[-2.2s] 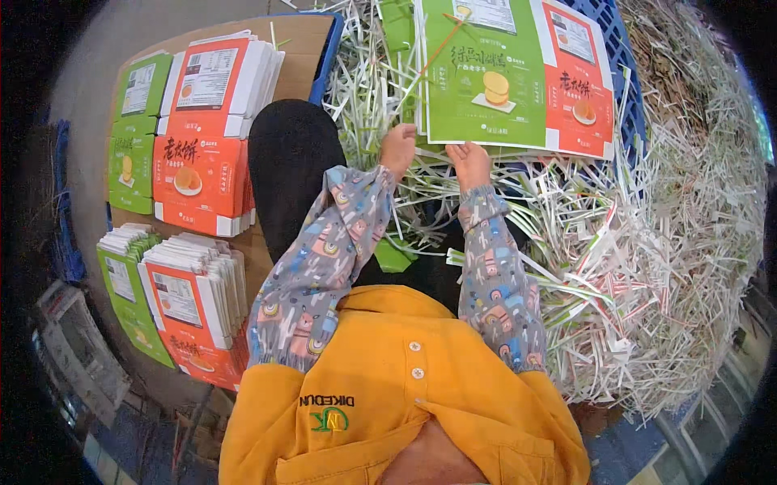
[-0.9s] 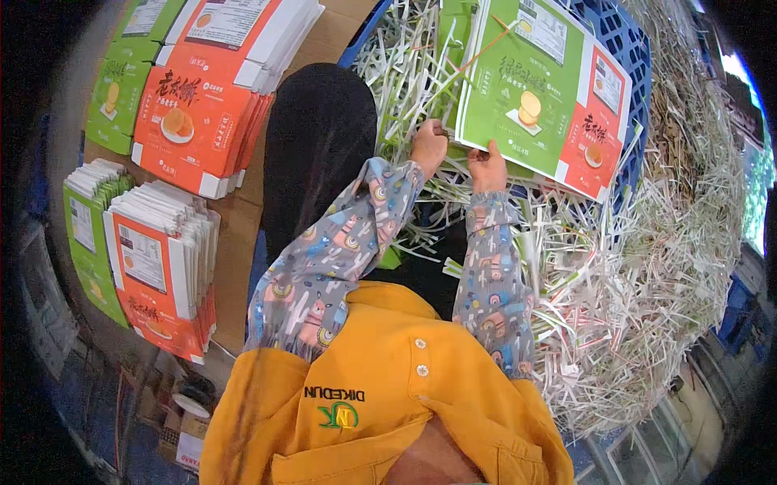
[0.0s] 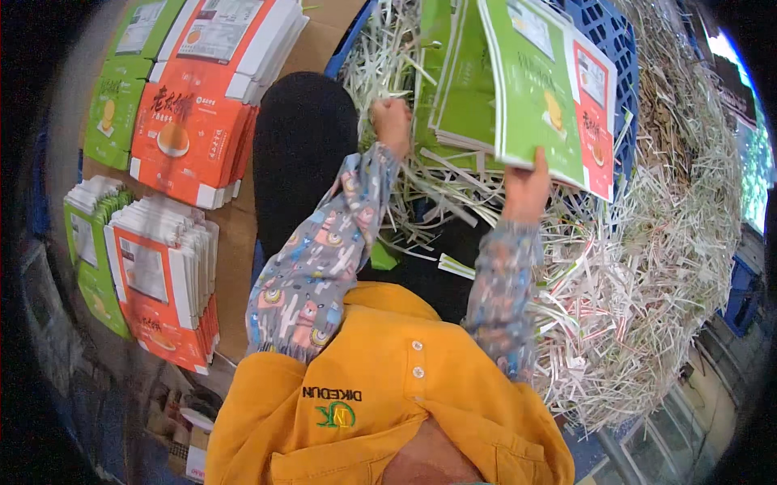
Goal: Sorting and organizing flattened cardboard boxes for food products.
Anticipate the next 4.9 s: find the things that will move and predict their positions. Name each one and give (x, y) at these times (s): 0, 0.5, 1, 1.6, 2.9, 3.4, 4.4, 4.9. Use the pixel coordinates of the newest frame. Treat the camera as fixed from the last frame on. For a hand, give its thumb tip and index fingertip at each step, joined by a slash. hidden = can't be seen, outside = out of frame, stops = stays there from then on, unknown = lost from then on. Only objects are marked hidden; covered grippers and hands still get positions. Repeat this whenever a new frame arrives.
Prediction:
bunch of green flattened boxes: (534, 82) (499, 109) (500, 115) (529, 117) (519, 122) (516, 140) (507, 136) (504, 153)
bunch of orange flattened boxes: (592, 115) (586, 137) (594, 147) (607, 165) (599, 168) (598, 173) (591, 165) (590, 157)
left hand: (397, 102)/(392, 99) (474, 149)/(463, 144) (471, 158)/(468, 151) (490, 144)/(490, 136) (471, 148)/(471, 138) (487, 190)/(485, 178) (433, 217)/(434, 213) (353, 173)/(362, 162)
right hand: (541, 150)/(538, 141) (474, 190)/(477, 181) (522, 207)/(515, 195) (539, 228)/(528, 232) (544, 240)/(538, 237) (525, 217)/(513, 202) (514, 205)/(516, 197) (536, 233)/(534, 223)

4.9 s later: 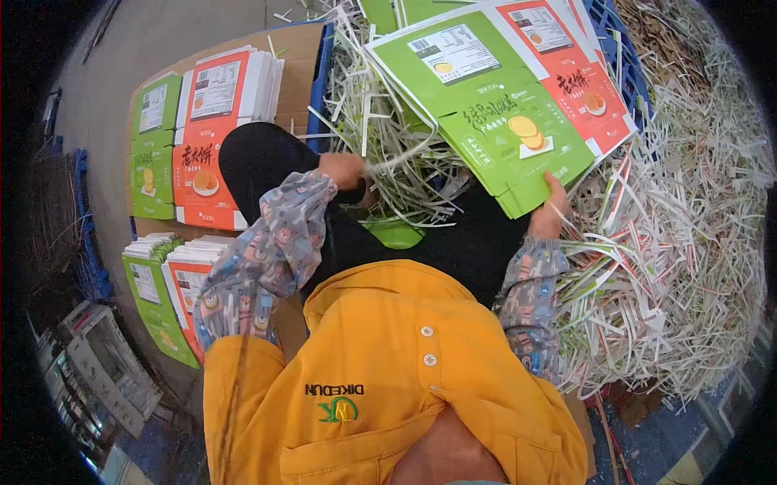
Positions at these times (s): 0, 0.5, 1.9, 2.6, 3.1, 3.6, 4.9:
bunch of green flattened boxes: (486, 107) (480, 104) (491, 125) (494, 119) (488, 123) (424, 105) (371, 98)
bunch of orange flattened boxes: (567, 73) (567, 74) (564, 73) (565, 72) (565, 78) (536, 80) (524, 77)
bunch of long white trim strips: hidden hidden (434, 32) (424, 27) (408, 38) (387, 13) (383, 20)
left hand: (355, 174)/(361, 163) (436, 114)/(432, 116) (399, 47)/(398, 45) (369, 30)/(363, 36) (347, 53)/(345, 65) (398, 146)/(397, 135) (318, 132)/(321, 124)
right hand: (549, 172)/(547, 164) (541, 173)/(540, 166) (568, 197)/(561, 188) (564, 196)/(555, 186) (563, 203)/(549, 191) (462, 203)/(453, 217) (491, 87)/(503, 68)

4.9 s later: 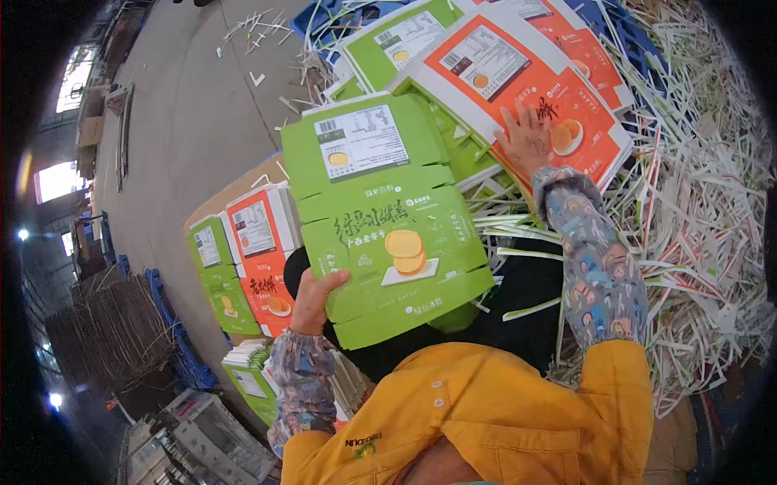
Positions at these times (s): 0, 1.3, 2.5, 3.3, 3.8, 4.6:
bunch of green flattened boxes: (379, 221) (461, 149) (444, 166) (449, 166) (455, 146) (364, 142)
left hand: (345, 275)/(347, 260) (388, 182)/(383, 170) (369, 210)/(362, 204) (369, 204)/(363, 197) (369, 202)/(360, 197) (347, 224)/(337, 206)
right hand: (496, 133)/(499, 107) (560, 90)/(609, 48) (526, 105)/(516, 85) (514, 86)/(515, 91) unknown

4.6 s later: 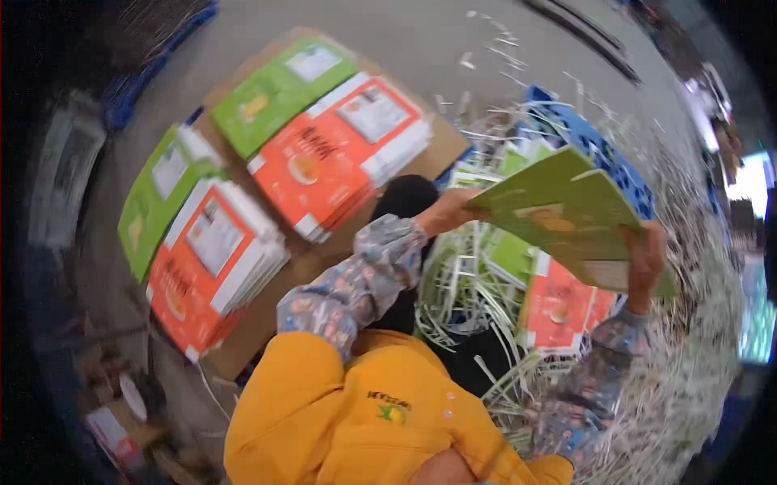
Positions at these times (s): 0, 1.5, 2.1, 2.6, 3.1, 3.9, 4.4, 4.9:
bunch of green flattened boxes: (565, 218) (303, 98) (293, 91) stops
bunch of orange flattened boxes: (561, 303) (561, 303) (561, 303) (561, 303) (557, 287) (561, 283) (540, 286) (530, 286)
bunch of long white trim strips: (507, 185) (507, 185) (507, 185) (507, 185) (507, 185) (507, 185) (528, 177) (522, 174)
left hand: (489, 220)/(496, 206) (248, 146)/(246, 150) (337, 124)/(341, 126) (519, 414)/(529, 425) (600, 442)/(594, 447) (581, 372)/(585, 355) (487, 288)/(484, 287) (480, 290)/(475, 291)
right hand: (626, 231)/(631, 227) (518, 295)/(522, 295) (527, 329)/(529, 330) (554, 364)/(553, 362) (545, 342)/(541, 342) (539, 343)/(549, 329) (511, 346)/(508, 340) (523, 363)/(522, 368)

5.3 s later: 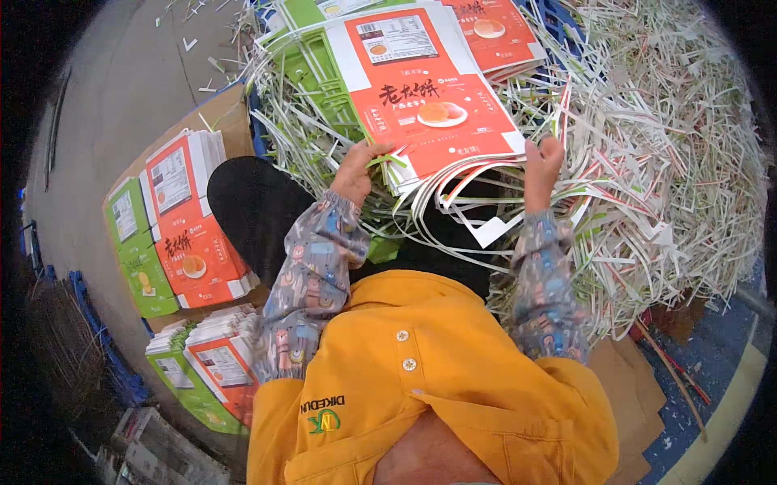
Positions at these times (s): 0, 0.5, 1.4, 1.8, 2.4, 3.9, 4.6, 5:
bunch of orange flattened boxes: (415, 87) (425, 91) (396, 92) (407, 92) (402, 94) (466, 94) (453, 92) (460, 95)
bunch of long white trim strips: (289, 39) (282, 50) (265, 52) (264, 60) (260, 64) (302, 94) (284, 97) (292, 114)
left hand: (395, 146)/(394, 139) (419, 154)/(416, 141) (361, 148)/(366, 138) (393, 147)/(395, 138) (391, 144)/(391, 136) (299, 159)/(296, 143) (400, 113)/(391, 107) (343, 127)/(340, 109)
right hand: (529, 144)/(537, 145) (493, 159)/(479, 154) (545, 168)/(564, 152) (470, 171)/(456, 169) (461, 192)/(449, 187) (554, 131)/(551, 120) (544, 137)/(542, 128) (576, 141)/(569, 134)

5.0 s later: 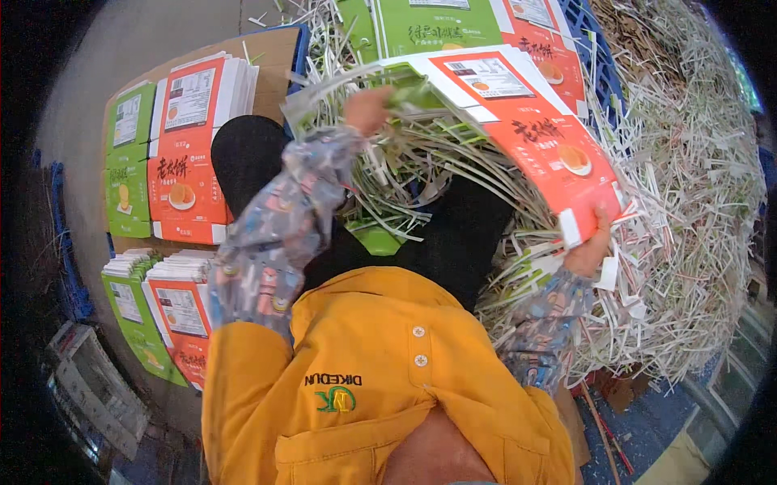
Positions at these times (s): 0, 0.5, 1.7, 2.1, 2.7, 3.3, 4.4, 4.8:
bunch of orange flattened boxes: (528, 131) (524, 125) (546, 160) (550, 172) (441, 114) (438, 112) (418, 127) (358, 128)
bunch of long white trim strips: (344, 78) (359, 60) (349, 86) (351, 61) (360, 2) (360, 2) (373, 4) (382, 7)
left hand: (386, 110)/(389, 91) (356, 65)/(342, 45) (396, 79)/(399, 53) (306, 10)/outside (401, 145)/(398, 140) (389, 150)/(391, 137) (351, 150)/(353, 138) (270, 112)/(278, 96)
right hand: (596, 205)/(591, 196) (587, 198)/(585, 189) (618, 244)/(610, 224) (596, 254)/(584, 234) (454, 194)/(446, 189) (498, 155)/(501, 150) (483, 128)/(482, 137) (464, 148)/(466, 154)

